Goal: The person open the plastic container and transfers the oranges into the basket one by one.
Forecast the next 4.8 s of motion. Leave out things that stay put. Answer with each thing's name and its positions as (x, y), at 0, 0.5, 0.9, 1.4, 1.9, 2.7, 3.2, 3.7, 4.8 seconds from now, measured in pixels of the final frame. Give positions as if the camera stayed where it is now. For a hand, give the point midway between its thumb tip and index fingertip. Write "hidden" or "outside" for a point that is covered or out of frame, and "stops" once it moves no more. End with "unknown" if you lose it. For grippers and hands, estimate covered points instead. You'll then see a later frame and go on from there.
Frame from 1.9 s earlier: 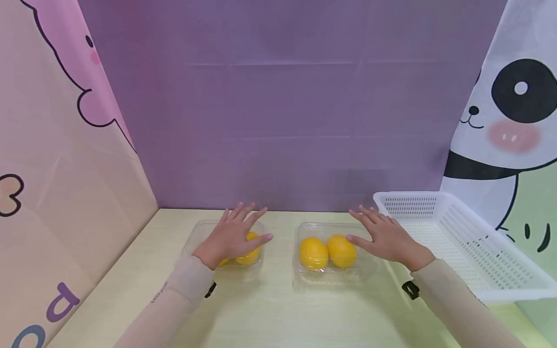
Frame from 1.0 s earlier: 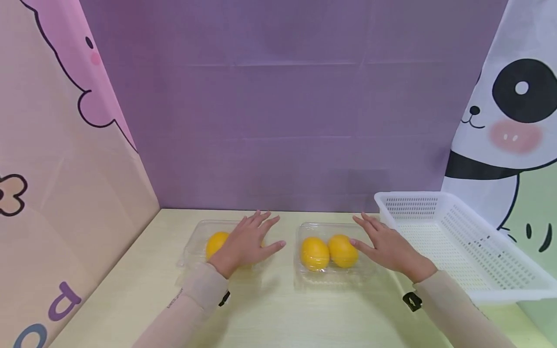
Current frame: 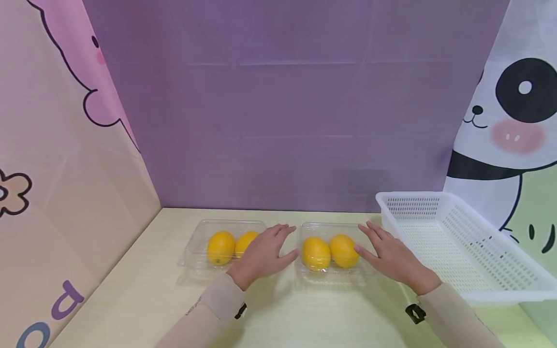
left hand: (289, 237) (294, 240) (295, 241) stops
right hand: (348, 236) (349, 237) (352, 238) (352, 239) (351, 240) (354, 242) (358, 255) (361, 264) (364, 264)

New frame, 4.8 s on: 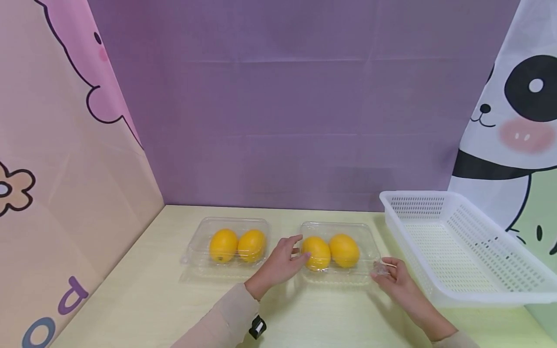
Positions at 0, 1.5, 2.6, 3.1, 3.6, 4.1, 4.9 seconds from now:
left hand: (299, 244) (298, 244) (298, 244) (297, 254) (296, 258) (297, 261) (298, 266)

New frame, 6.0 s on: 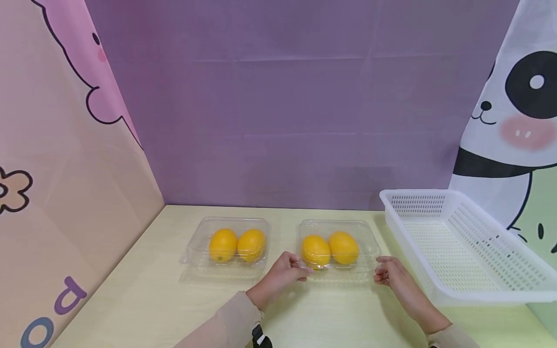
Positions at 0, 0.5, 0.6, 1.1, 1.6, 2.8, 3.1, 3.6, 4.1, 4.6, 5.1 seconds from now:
left hand: (298, 263) (296, 262) (296, 261) (295, 255) (298, 249) (304, 244) (304, 241) (304, 237) (304, 228) (303, 219) (302, 215)

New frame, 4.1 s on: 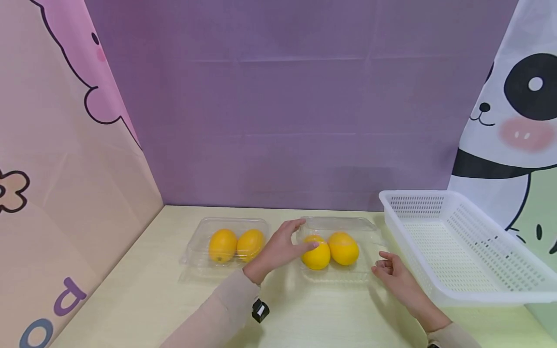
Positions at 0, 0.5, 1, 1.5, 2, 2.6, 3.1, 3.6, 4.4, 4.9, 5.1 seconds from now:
clear plastic clamshell container: (338, 248) (337, 247) (337, 246) (337, 243) (338, 241) (337, 239) (337, 237) (337, 235) (337, 233) stops
left hand: (303, 229) (302, 220) (302, 215) (301, 207) (300, 202) (299, 195) (296, 190) (295, 188) unknown

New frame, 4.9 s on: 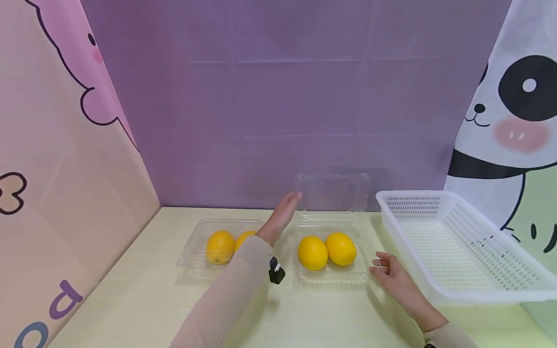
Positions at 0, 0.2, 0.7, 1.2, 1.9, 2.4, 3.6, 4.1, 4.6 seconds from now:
left hand: (290, 192) (289, 193) (289, 197) (290, 201) (290, 205) (292, 212) (289, 235) (288, 245) (288, 246)

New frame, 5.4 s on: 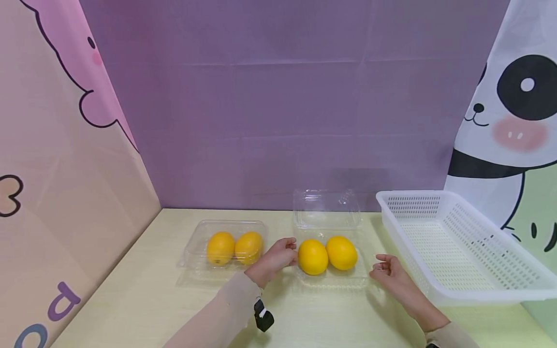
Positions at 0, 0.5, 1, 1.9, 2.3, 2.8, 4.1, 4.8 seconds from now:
right hand: (364, 260) (363, 258) (362, 250) (340, 244) (335, 242) (330, 244) stops

